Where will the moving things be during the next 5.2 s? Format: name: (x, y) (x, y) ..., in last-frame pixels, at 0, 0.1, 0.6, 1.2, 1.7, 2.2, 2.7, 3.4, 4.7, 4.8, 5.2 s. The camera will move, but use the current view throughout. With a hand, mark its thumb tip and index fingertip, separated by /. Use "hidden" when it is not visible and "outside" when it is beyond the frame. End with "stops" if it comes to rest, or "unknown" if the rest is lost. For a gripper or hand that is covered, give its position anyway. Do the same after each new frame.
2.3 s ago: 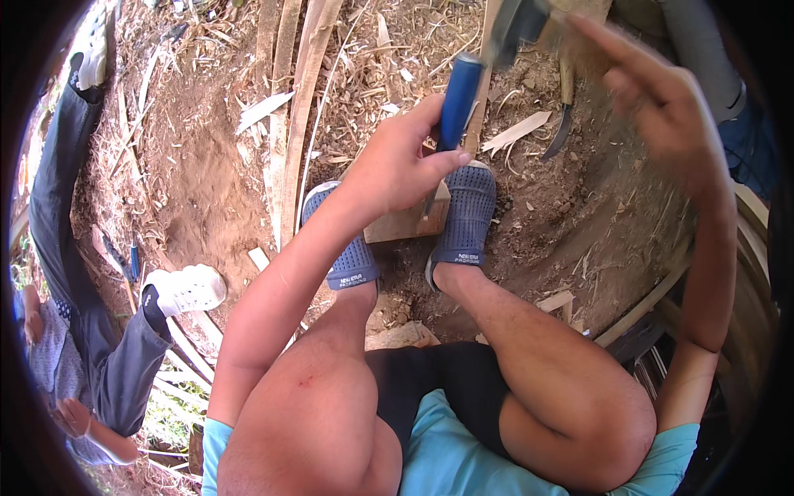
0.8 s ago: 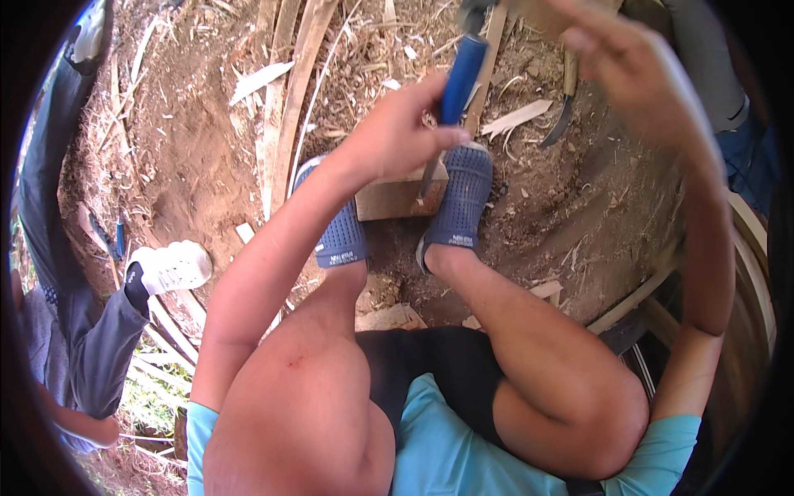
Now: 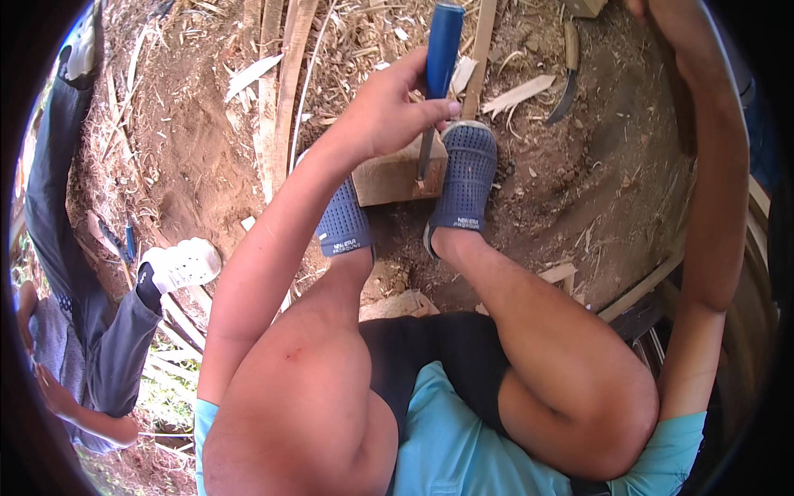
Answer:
blue-handled chisel: (437, 93) (423, 102) (446, 98) (424, 121) (255, 136) hidden hidden hidden hidden hidden hidden
claw hammer with wooden handle: (664, 56) (532, 2) (546, 6) (562, 11) (554, 134) (535, 193) (535, 193) (535, 193) (535, 193) (535, 193) (526, 174)
small notched wooden block: (398, 174) (398, 174) (398, 174) (398, 174) (398, 174) (416, 176) (402, 148) (395, 134) (380, 147) (380, 142) (397, 173)
left hand: (458, 112)/(448, 76) (452, 117)/(442, 85) (468, 113)/(458, 82) (435, 133)/(425, 104) (239, 127)/(243, 115) unknown
right hand: outside outside outside outside (550, 147)/(564, 107) (435, 188)/(448, 171) (427, 168)/(437, 165) (530, 186)/(520, 179) (413, 186)/(422, 123) (401, 198)/(433, 134) (502, 176)/(525, 156)

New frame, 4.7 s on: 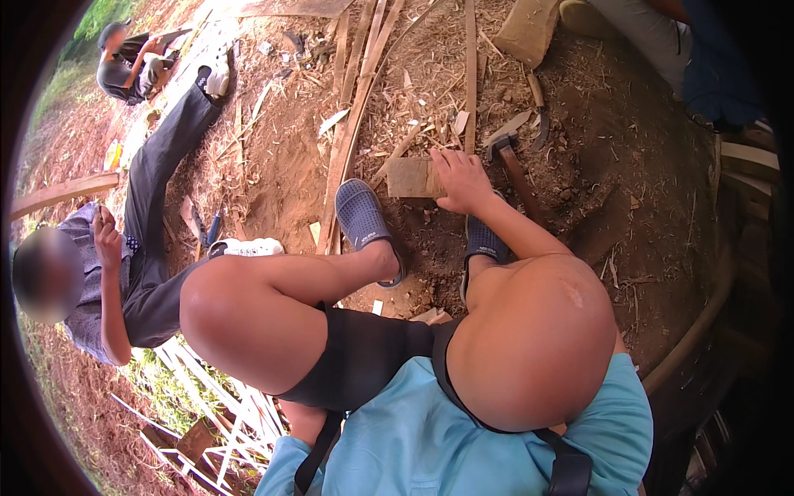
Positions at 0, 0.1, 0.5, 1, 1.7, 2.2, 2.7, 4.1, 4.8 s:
claw hammer with wooden handle: (519, 180) (519, 180) (514, 175) (516, 174) hidden hidden hidden (491, 115) (491, 115)
small notched wooden block: (416, 177) (415, 171) (426, 193) stops
right hand: (437, 202)/(438, 150) (427, 207)/(446, 158) (509, 195)/(525, 178) (517, 198)/(532, 190) unknown

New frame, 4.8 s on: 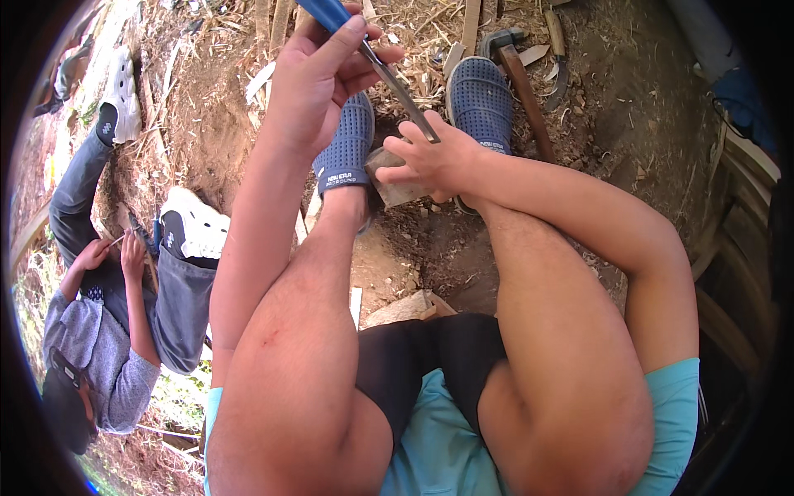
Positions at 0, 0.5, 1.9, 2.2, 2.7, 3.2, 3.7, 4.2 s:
blue-handled chisel: (360, 43) (395, 61) (408, 78) (413, 78) (406, 64) (392, 72) (391, 69) (395, 78)
claw hammer with wooden handle: (524, 89) (518, 87) outside (564, 11) outside outside outside outside
left hand: (350, 24)/(353, 11) (403, 48)/(397, 37) (429, 81)/(413, 53) (434, 82)/(421, 52) (432, 66)/(416, 54) (417, 74)/(401, 62) (415, 74)/(401, 58) (422, 81)/(407, 65)
right hand: (437, 192)/(381, 175) (530, 112)/(539, 101) outside (584, 26)/(564, 4) outside outside outside outside

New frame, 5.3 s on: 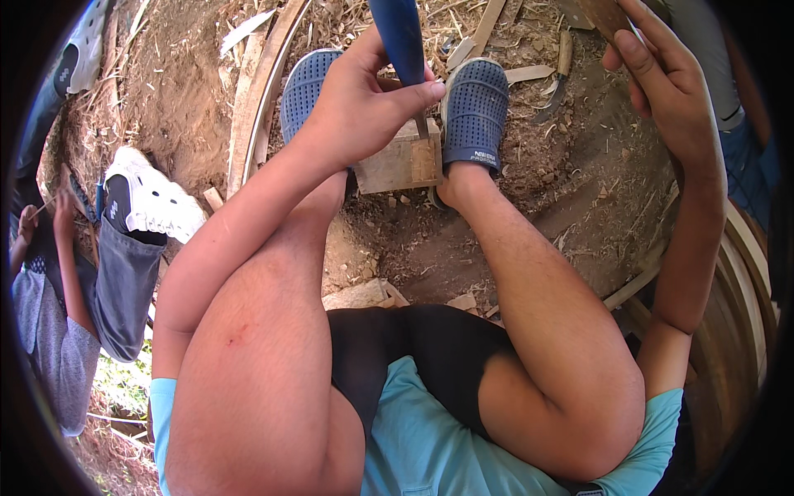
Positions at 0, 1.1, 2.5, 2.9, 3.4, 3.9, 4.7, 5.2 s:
blue-handled chisel: (409, 72) (418, 81) (397, 81) (394, 78) (407, 93) (415, 87) (435, 66) (429, 51)
claw hammer with wooden handle: (617, 27) (617, 30) (628, 48) (617, 47) (611, 55) (601, 67) outside outside
left hand: (440, 86)/(428, 61) (448, 105)/(436, 75) (423, 103)/(412, 77) (424, 96)/(410, 71) (430, 118)/(423, 96) (440, 113)/(433, 92) (453, 79)/(443, 42) (451, 61)/(440, 25)
right hand: (619, 32)/outside (627, 34)/outside (635, 66)/(630, 17) (626, 67)/(621, 18) (619, 76)/(614, 24) (611, 83)/(599, 19) unknown

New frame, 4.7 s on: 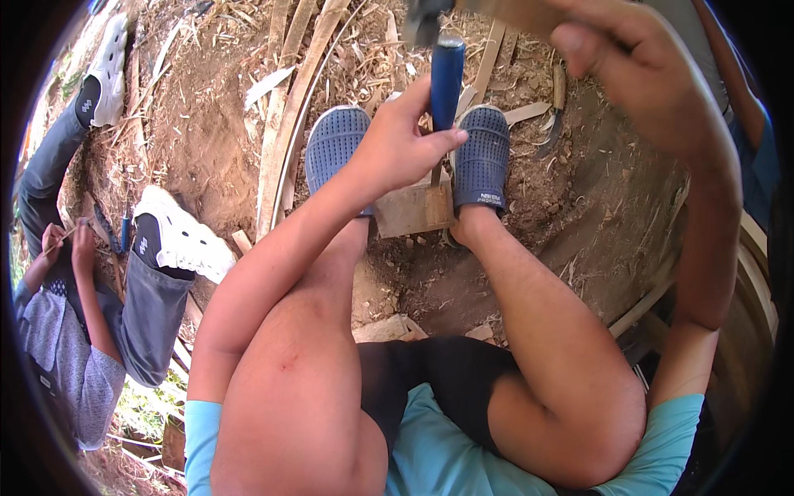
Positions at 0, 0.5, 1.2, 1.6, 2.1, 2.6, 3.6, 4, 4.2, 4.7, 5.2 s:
blue-handled chisel: (443, 120) (436, 104) (434, 105) (439, 107) (435, 109) (414, 110) (420, 107) (429, 107) (433, 111) (441, 116) (434, 107)
claw hammer with wooden handle: (540, 15) (570, 0) (547, 1) outside outside outside (553, 32) outside outside outside outside
left hand: (459, 132)/(448, 96) (457, 114)/(445, 79) (453, 115)/(441, 75) (460, 117)/(449, 79) (457, 119)/(442, 68) (438, 114)/(416, 83) (446, 112)/(426, 87) (451, 116)/(434, 86) (451, 122)/(440, 90) (460, 125)/(449, 95) (455, 115)/(439, 88)
right hand: (570, 16)/outside outside (553, 14)/outside (543, 5)/outside outside (561, 1)/outside (557, 43)/(536, 6) (557, 2)/outside outside outside outside

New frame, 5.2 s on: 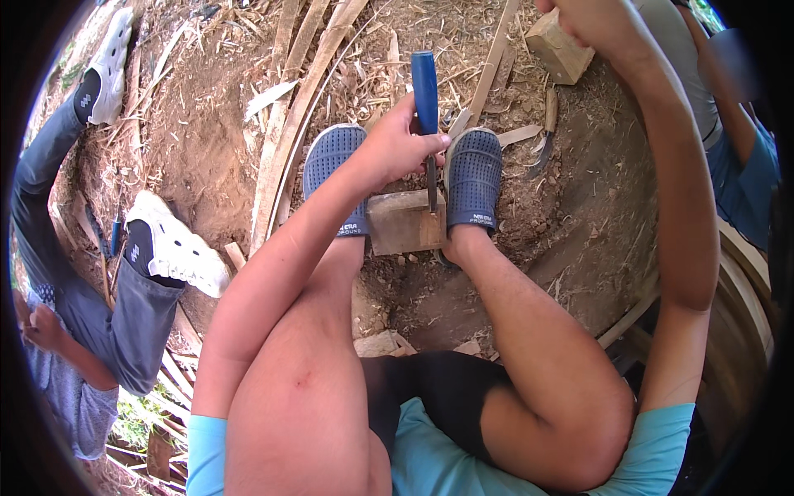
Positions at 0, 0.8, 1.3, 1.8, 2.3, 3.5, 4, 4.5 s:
blue-handled chisel: (429, 130) (432, 136) (428, 135) (429, 134) (429, 138) (389, 154) (385, 151) (360, 137)
claw hammer with wooden handle: (486, 27) (493, 33) (504, 28) (499, 30) (495, 32) (499, 164) (494, 160) (503, 159)
left hand: (449, 139)/(434, 111) (455, 144)/(438, 118) (451, 144)/(435, 118) (453, 145)/(437, 117) (451, 150)/(437, 120) (395, 145)/(390, 136) (395, 143)/(381, 135) (353, 119)/(351, 121)
right hand: outside (499, 10)/outside (520, 17)/outside outside (510, 37)/(475, 3) (487, 151)/(494, 147) (487, 157)/(502, 149) (411, 229)/(407, 189)

